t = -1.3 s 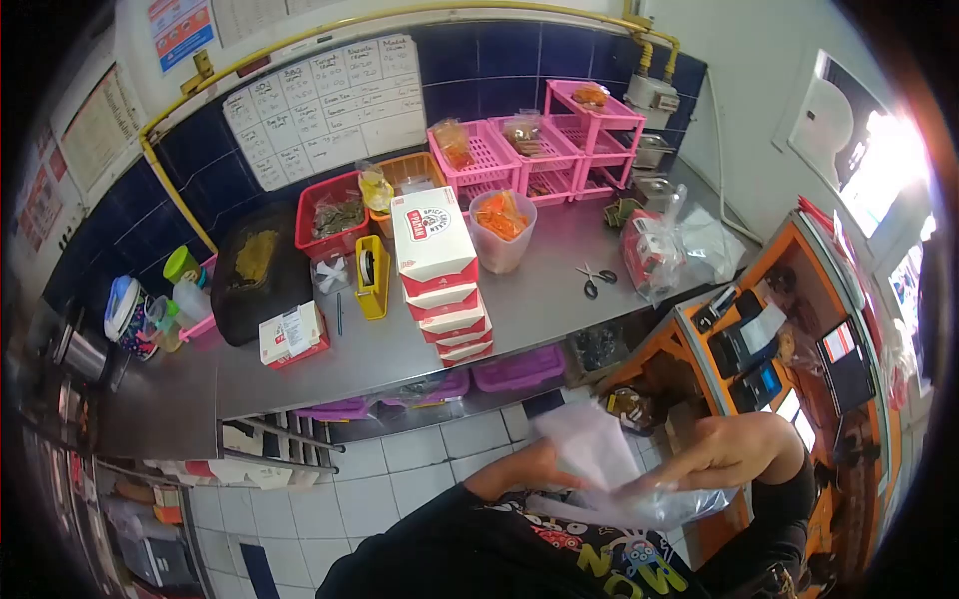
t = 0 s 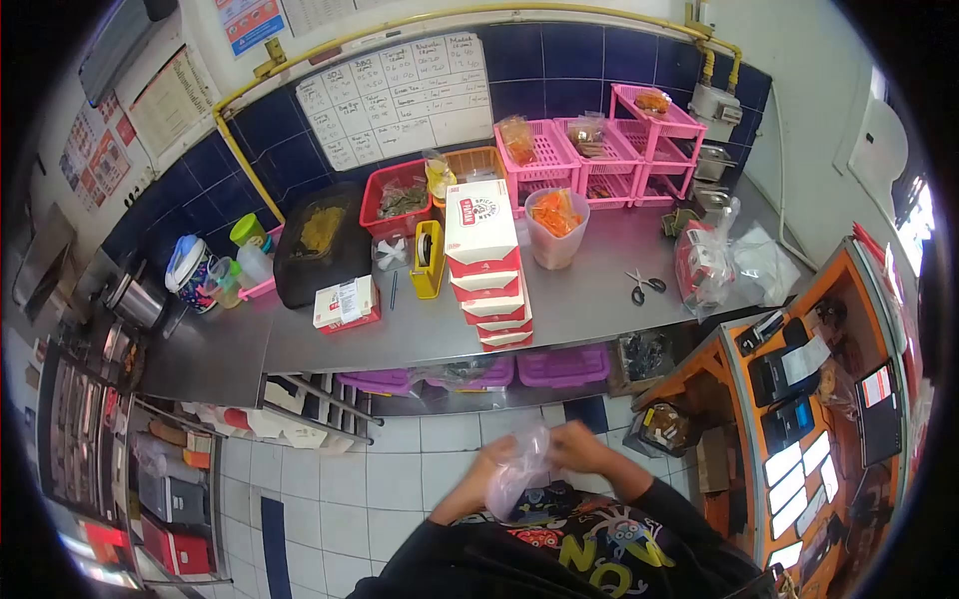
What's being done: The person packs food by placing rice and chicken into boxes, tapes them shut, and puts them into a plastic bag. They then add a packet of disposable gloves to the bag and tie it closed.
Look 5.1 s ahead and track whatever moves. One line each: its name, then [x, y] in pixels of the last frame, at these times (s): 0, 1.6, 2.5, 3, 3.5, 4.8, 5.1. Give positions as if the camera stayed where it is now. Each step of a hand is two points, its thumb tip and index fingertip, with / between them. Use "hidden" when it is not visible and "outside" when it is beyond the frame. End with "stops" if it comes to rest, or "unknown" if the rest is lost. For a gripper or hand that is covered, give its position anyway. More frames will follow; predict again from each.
clear plastic carrier bag: [520, 470] [288, 484] [222, 239] [254, 266] [271, 271] [292, 266] [280, 253]
red and white food box: [481, 225] [481, 225] [291, 274] [305, 232] [388, 283] [282, 230] [271, 230]
red and white food box: [487, 274] [487, 274] [487, 274] [487, 274] [487, 274] [442, 246] [324, 323]
left hand: [514, 459]/[512, 450] [293, 495]/[290, 468] [230, 302]/[240, 282] [217, 372]/[212, 317] [187, 360]/[217, 318] [222, 280]/[266, 258] [233, 278]/[271, 255]
right hand: [549, 444]/[555, 445] [411, 407]/[420, 383] [285, 257]/[280, 257] [300, 224]/[320, 196] [382, 279]/[401, 250] [424, 225]/[444, 214] [296, 289]/[311, 289]

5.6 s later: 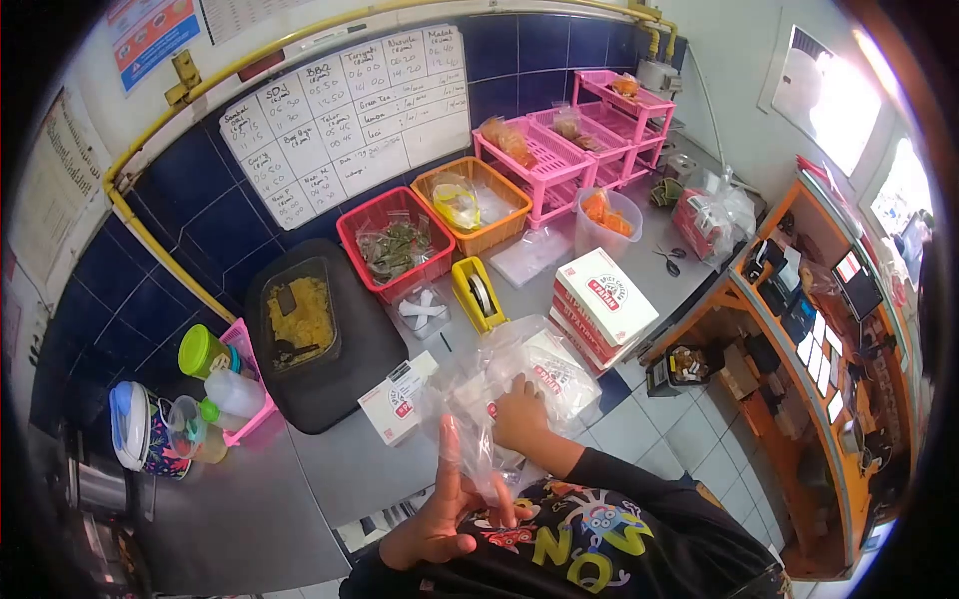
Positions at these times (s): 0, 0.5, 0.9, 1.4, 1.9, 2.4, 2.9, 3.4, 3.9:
clear plastic carrier bag: [506, 397] [541, 382] [548, 379] [517, 392] [542, 385] [542, 381] [541, 385] [539, 377] [528, 378]
red and white food box: [491, 401] [512, 405] [525, 407] [525, 407] [525, 407] [525, 407] [525, 407] hidden hidden
red and white food box: [605, 298] [605, 298] [594, 285] [611, 352] [551, 356] [565, 351] [565, 351] [565, 351] [569, 336]
red and white food box: [592, 338] [592, 338] [592, 338] [592, 338] [592, 338] [592, 338] [618, 293] [504, 399] [519, 385]
left hand: [468, 537]/[428, 417] [466, 527]/[453, 407] [415, 518]/[432, 396] [396, 515]/[424, 396] [423, 516]/[438, 404] [400, 528]/[429, 415] [402, 524]/[436, 407] [418, 537]/[459, 397] [339, 445]/[414, 345]
right hand: [483, 434]/[494, 375] [502, 407]/[510, 364] [596, 297]/[611, 249] [650, 354]/[580, 322] [527, 383]/[553, 368] [639, 287]/[608, 289] [613, 290]/[621, 249] [499, 432]/[507, 367] [567, 383]/[568, 345]

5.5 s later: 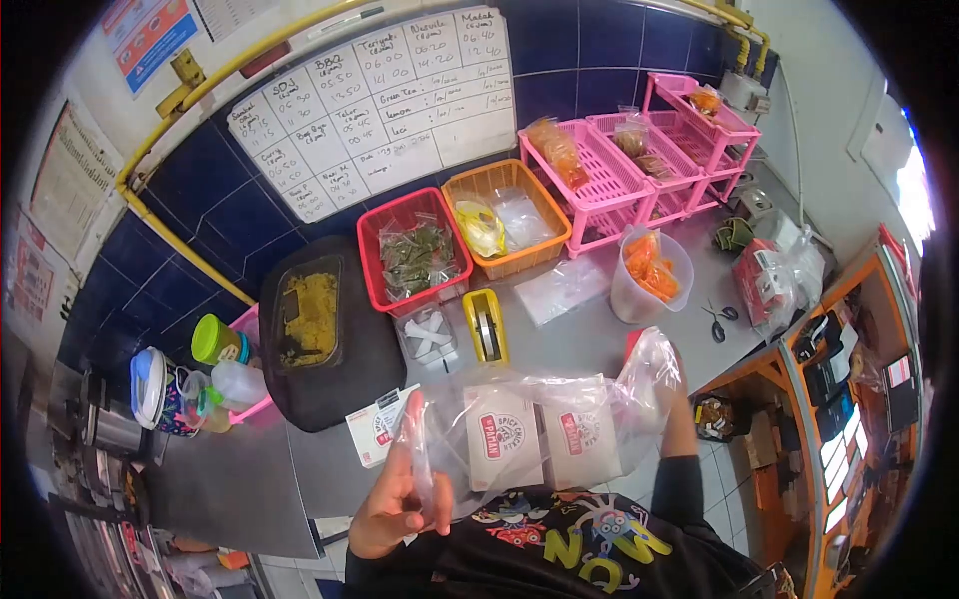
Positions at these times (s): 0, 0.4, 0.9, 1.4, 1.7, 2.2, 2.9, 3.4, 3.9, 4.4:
clear plastic carrier bag: [532, 431] [493, 463] [487, 465] [518, 466] [545, 453] [550, 451] [511, 500] [490, 480] [316, 516] [328, 477]
red and white food box: [638, 364] [683, 413] [534, 455] [604, 429] [602, 426] [602, 426] [602, 426] [574, 460] [399, 504] [378, 458]
food box with receipt attached: [384, 425] [384, 425] [384, 425] [384, 425] [384, 425] [346, 432] [510, 468] [469, 493] [309, 528] [310, 482]
left hand: [419, 522]/[406, 404] [380, 545]/[418, 424] [350, 479]/[388, 399] [423, 520]/[451, 455] [459, 530]/[471, 525] [445, 539]/[460, 514] [412, 563]/[425, 454] [301, 530]/[340, 453] [176, 522]/[201, 457] [224, 497]/[241, 480]
right hand: [670, 359]/[667, 346] [719, 415]/[687, 384] [517, 516]/[549, 456] [550, 441]/[583, 429] [372, 489]/[354, 458] [365, 462]/[325, 406] [471, 467]/[519, 416] [635, 468]/[662, 455] [361, 493]/[407, 522] [429, 417]/[421, 394]

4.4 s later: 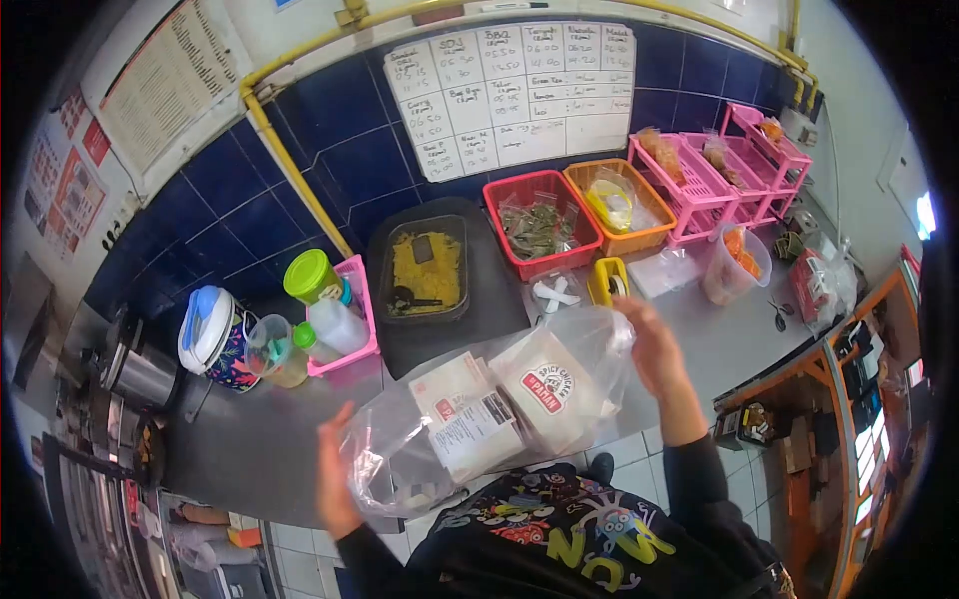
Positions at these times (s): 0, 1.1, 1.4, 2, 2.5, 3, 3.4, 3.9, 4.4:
clear plastic carrier bag: [487, 412] [559, 369] stops
yellow packet of disposable gloves: [610, 201] [607, 212] [610, 196] [636, 288] [633, 296] [613, 308] [615, 301] [613, 305] [605, 303]
bunch of clear disposable gloves: hidden hidden hidden hidden hidden [705, 270] [698, 266] [679, 283] [696, 276]
left hand: [329, 441]/[349, 425] [464, 444]/[401, 441] [609, 417]/[592, 413] [622, 297]/[619, 288] [627, 313]/[623, 306] [621, 313]/[619, 305] [633, 309]/[621, 301] [631, 312]/[618, 306] [624, 315]/[621, 307]
right hand: [636, 324]/[614, 313] [607, 225]/[605, 224] [623, 205]/[619, 200] [691, 274]/[692, 277] [693, 275]/[693, 272] [714, 243]/[708, 255] [709, 241]/[706, 240] [682, 265]/[677, 267] [705, 243]/[697, 250]

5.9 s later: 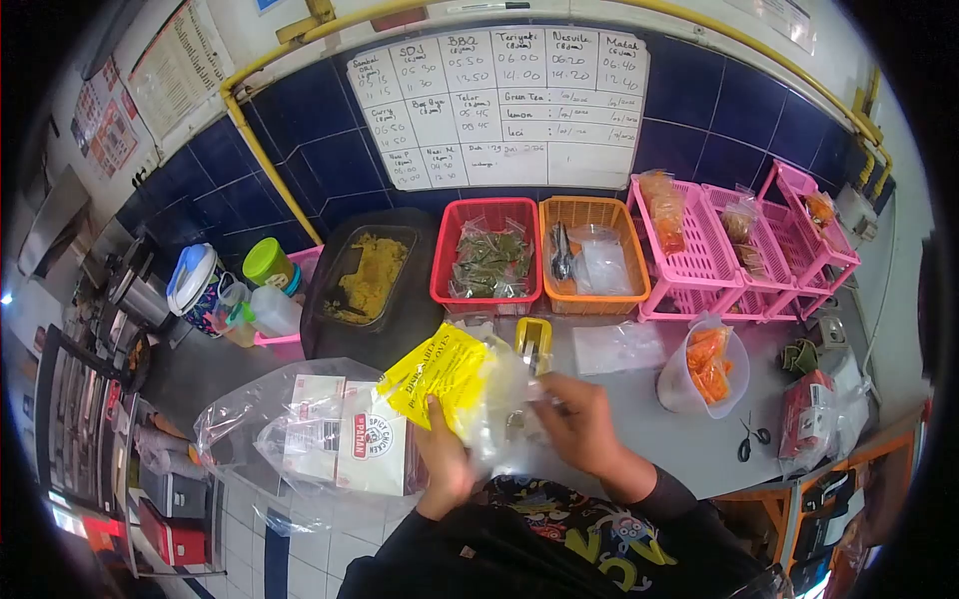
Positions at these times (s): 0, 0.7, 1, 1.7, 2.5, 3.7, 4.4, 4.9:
yellow packet of disposable gloves: [444, 380] [451, 382] [451, 381] [455, 385] [456, 383] [476, 374] [522, 365] [501, 340]
bunch of clear disposable gloves: [509, 412] [547, 398] [536, 425] [603, 388] [542, 400] [538, 419] [568, 446] [659, 438]
left hand: [433, 399]/[431, 382] [441, 395]/[436, 379] [447, 399]/[446, 382] [447, 400]/[445, 383] [442, 399]/[431, 380] [468, 400]/[456, 375] [483, 385]/[480, 372] [530, 388]/[524, 339]
right hand: [531, 405]/[531, 392] [526, 444]/[516, 424] [565, 395]/[562, 389] [651, 403]/[647, 379] [523, 421]/[529, 412] [561, 378]/[557, 389] [666, 373]/[654, 398] [767, 377]/[753, 392]

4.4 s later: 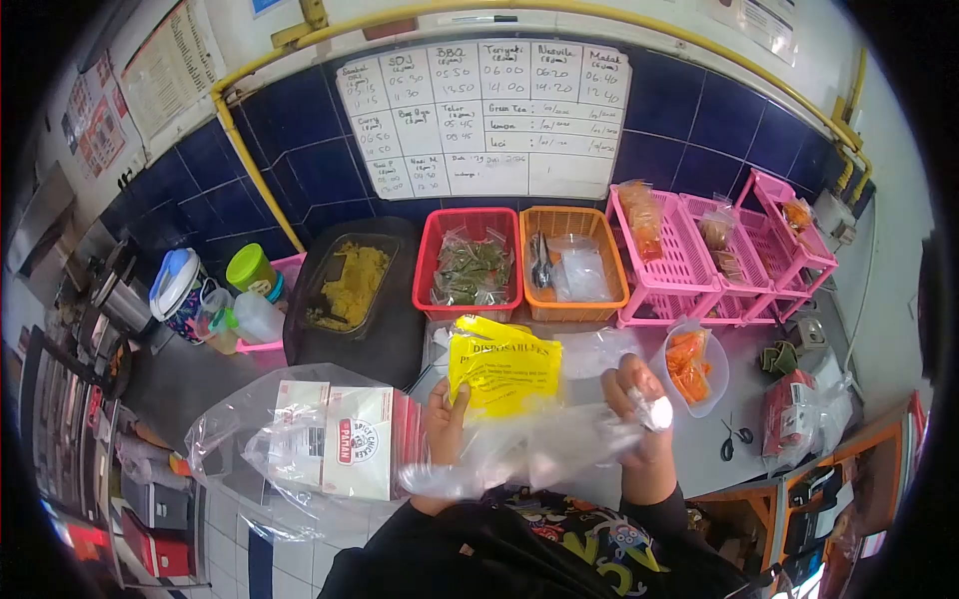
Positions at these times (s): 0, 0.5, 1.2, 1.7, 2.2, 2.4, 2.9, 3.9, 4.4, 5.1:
clear plastic carrier bag: [304, 449] [304, 449] [304, 449] [304, 449] [288, 448] [289, 434] [359, 444] [320, 447] [359, 436] [325, 412]
red and white food box: [358, 442] [358, 442] [358, 442] [358, 442] [358, 442] [358, 442] [358, 442] [358, 442] [358, 442] [347, 403]
yellow packet of disposable gloves: [503, 371] [483, 347] [554, 254] stops
bunch of clear disposable gloves: [554, 442] [643, 433] [631, 407] [453, 415] [266, 469] [310, 463] hidden hidden hidden hidden
left hand: [467, 388]/[464, 376] [514, 389]/[508, 342] [647, 415]/[660, 378] [336, 509]/[295, 442] [181, 443]/[188, 417] [179, 411]/[183, 381] [301, 458]/[300, 428] [259, 486]/[214, 408] [333, 484]/[356, 444] [261, 406]/[259, 416]
right hand: [647, 368]/[637, 393] [746, 371]/[732, 386] [692, 352]/[687, 347] [449, 425]/[446, 404] [239, 462]/[236, 445] [268, 450]/[270, 436] [315, 461]/[337, 457] [222, 428]/[210, 409] [243, 396]/[247, 388] [451, 465]/[411, 485]

